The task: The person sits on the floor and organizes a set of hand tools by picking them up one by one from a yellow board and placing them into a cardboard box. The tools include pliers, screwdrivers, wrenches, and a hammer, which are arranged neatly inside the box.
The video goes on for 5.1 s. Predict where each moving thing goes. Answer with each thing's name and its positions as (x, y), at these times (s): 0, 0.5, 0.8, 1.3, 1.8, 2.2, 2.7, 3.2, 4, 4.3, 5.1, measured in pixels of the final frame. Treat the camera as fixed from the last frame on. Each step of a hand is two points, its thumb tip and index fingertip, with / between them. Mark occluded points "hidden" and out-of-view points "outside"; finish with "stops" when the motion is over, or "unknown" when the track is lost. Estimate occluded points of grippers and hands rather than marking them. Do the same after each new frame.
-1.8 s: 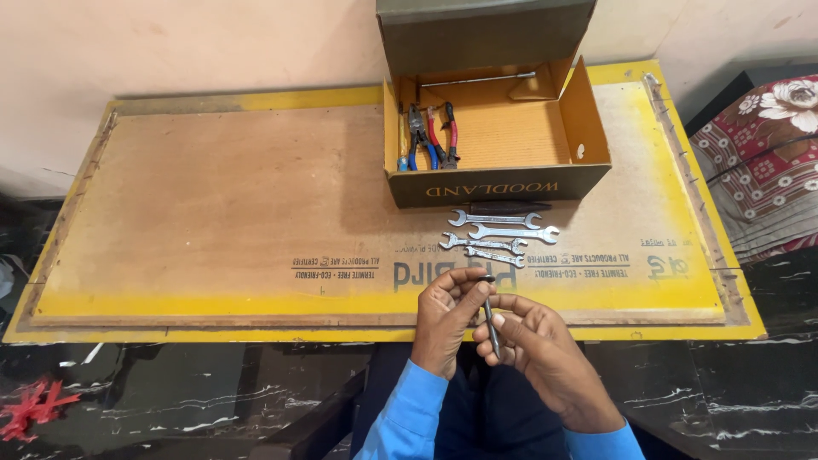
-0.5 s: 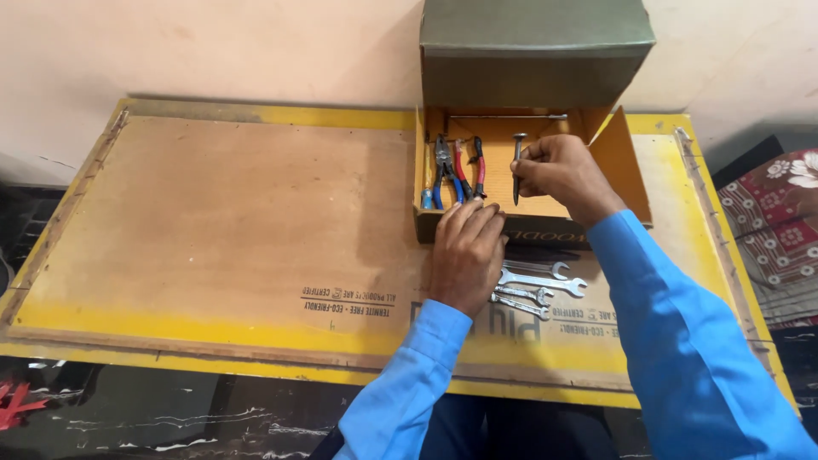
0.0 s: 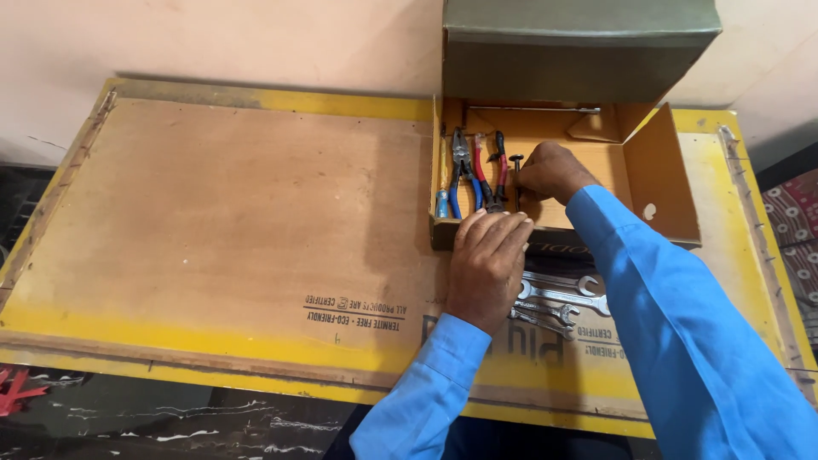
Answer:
dark steel chisel: (565, 275) (565, 275) (565, 275) (565, 275) (565, 275) (556, 272) (556, 273) (573, 283) (578, 392) (558, 429) (570, 432)
left hand: (522, 243)/(528, 221) (520, 244)/(529, 221) (519, 243)/(528, 221) (515, 281)/(522, 255) (536, 347)/(542, 327) (542, 331)/(536, 317) (542, 331)/(534, 318) (544, 331)/(535, 317) (518, 353)/(526, 334) (510, 373)/(536, 370) (520, 402)/(526, 369)
right hand: (517, 180)/(526, 187) (515, 185)/(522, 182) (518, 178)/(524, 168) (623, 219)/(624, 212) (597, 296)/(599, 279) (584, 288)/(594, 269) (584, 287)/(596, 270) (602, 294)/(604, 279) (613, 419)/(619, 391) outside/(579, 439) (616, 444)/outside

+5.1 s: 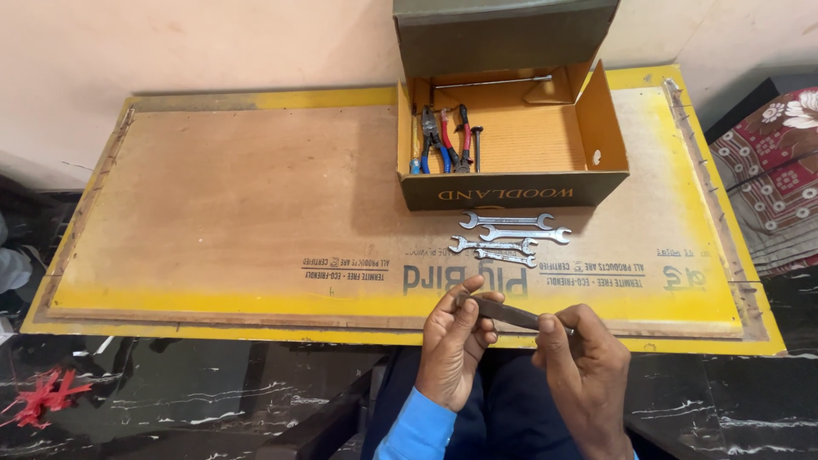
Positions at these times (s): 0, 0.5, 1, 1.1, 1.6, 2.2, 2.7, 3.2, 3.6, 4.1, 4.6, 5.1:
dark steel chisel: (511, 316) (502, 314) (493, 333) (498, 340) (494, 345) (492, 339) (502, 318) (528, 154) (516, 115) (499, 139) (499, 148) (495, 145)
left hand: (471, 299)/(480, 280) (475, 297)/(476, 274) (480, 297)/(486, 289) (482, 296)/(491, 292) (486, 297)/(497, 284) (488, 292)/(504, 269) (491, 274)/(509, 254) (487, 208)/(492, 187) (476, 185)/(480, 158) stops
right hand: (545, 317)/(545, 336) (547, 328)/(539, 372) (503, 350)/(482, 355) (510, 346)/(479, 353) (512, 341)/(474, 356) (495, 336)/(485, 328) (501, 307)/(491, 291) (531, 144)/(526, 137) (515, 105)/(520, 104) (497, 137)/(509, 142) (499, 153)/(510, 149) (500, 114)/(513, 100)

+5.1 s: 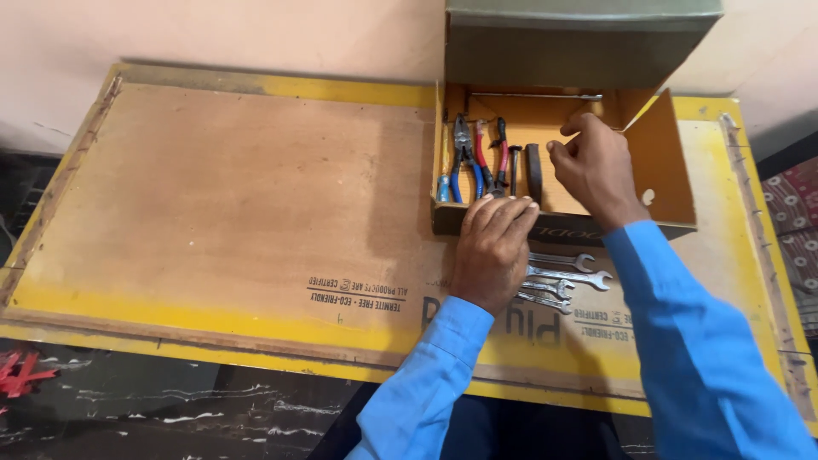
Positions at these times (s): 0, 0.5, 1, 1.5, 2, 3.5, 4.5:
large silver open-end wrench: (566, 276) (566, 276) (566, 276) (566, 276) (539, 282) (614, 297) (563, 377)
left hand: (519, 233)/(533, 204) (512, 244)/(529, 209) (503, 304)/(487, 257) (506, 308)/(496, 269) (524, 315)/(501, 277) (520, 301)/(499, 272) (504, 332)/(520, 325)
right hand: (551, 147)/(567, 132) (635, 294)/(638, 281) (599, 294)/(606, 274) (587, 284)/(590, 260) (579, 280)/(582, 259) (658, 313)/(643, 304) (586, 408)/(596, 391)

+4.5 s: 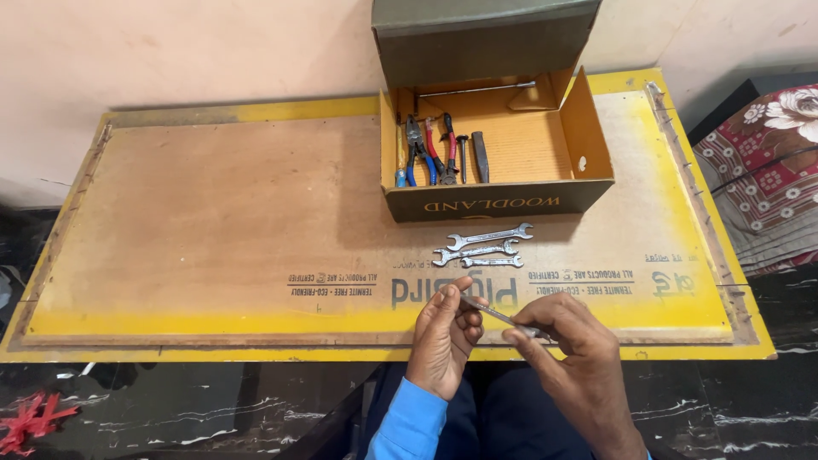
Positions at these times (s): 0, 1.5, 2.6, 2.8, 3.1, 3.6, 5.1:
large silver open-end wrench: (498, 316) (521, 338) (492, 330) (491, 323) (517, 271) (547, 123) (556, 159)
left hand: (451, 289)/(468, 283) (524, 346)/(534, 329) (495, 297)/(495, 275) (489, 294)/(490, 273) (485, 281)/(487, 263) (493, 216)/(499, 198) (487, 192)/(493, 179)
right hand: (513, 334)/(520, 319) (509, 346)/(497, 332) (494, 354)/(483, 348) (494, 349)/(485, 339) (518, 301)/(507, 287) (547, 145)/(547, 138) (557, 165)/(558, 156)

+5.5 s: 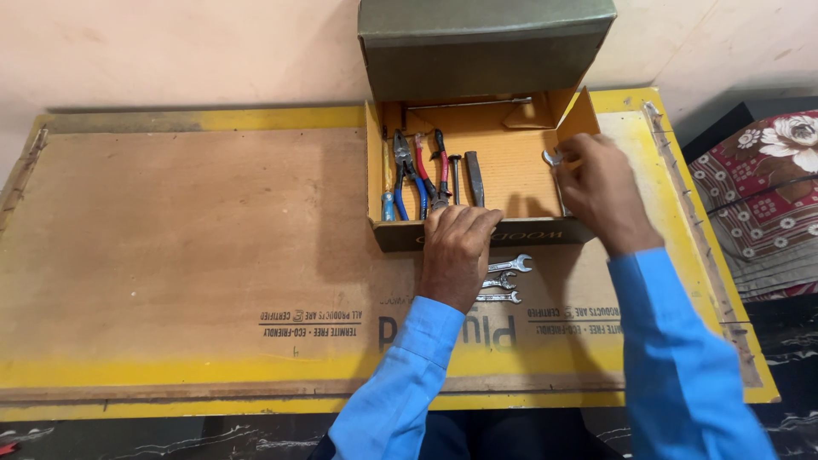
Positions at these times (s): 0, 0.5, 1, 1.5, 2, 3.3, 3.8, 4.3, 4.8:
worn silver open-end wrench: (492, 282) (492, 282) (492, 282) (492, 282) (487, 313) (522, 350) (539, 405) (561, 456) (557, 451)
left hand: (488, 226)/(497, 213) (488, 238)/(497, 218) (452, 322)/(442, 291) (446, 317)/(443, 295) (442, 316)/(441, 296) (466, 335)/(456, 303) (503, 385)/(516, 380) (512, 402)/(541, 424) (523, 409)/(540, 421)
right hand: (562, 169)/(565, 152) (551, 294)/(553, 281) (518, 312)/(524, 292) (517, 309)/(521, 288) (507, 301)/(515, 278) (532, 316)/(527, 311) (539, 346)/(520, 326) (546, 380)/(531, 366) (544, 386)/(525, 363)

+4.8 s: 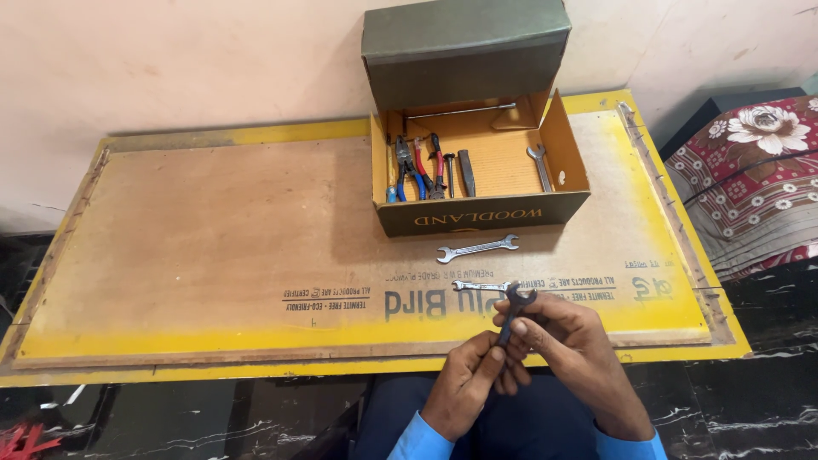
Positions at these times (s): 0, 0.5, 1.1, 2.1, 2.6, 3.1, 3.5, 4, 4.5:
worn silver open-end wrench: (506, 332) (508, 330) (505, 324) (512, 293) (520, 134) (521, 172) (526, 177) (528, 174) (519, 171)
left hand: (501, 346)/(518, 359) (488, 343)/(518, 362) (489, 336)/(527, 345) (484, 308)/(510, 322) (472, 232)/(480, 223) (479, 206)/(468, 199) stops
right hand: (518, 325)/(504, 310) (509, 323)/(508, 315) (508, 305)/(499, 297) (516, 289)/(506, 283) (518, 133)/(523, 122) (518, 172)/(524, 164) (528, 181)/(531, 171) (532, 188)/(531, 177) (570, 156)/(574, 158)

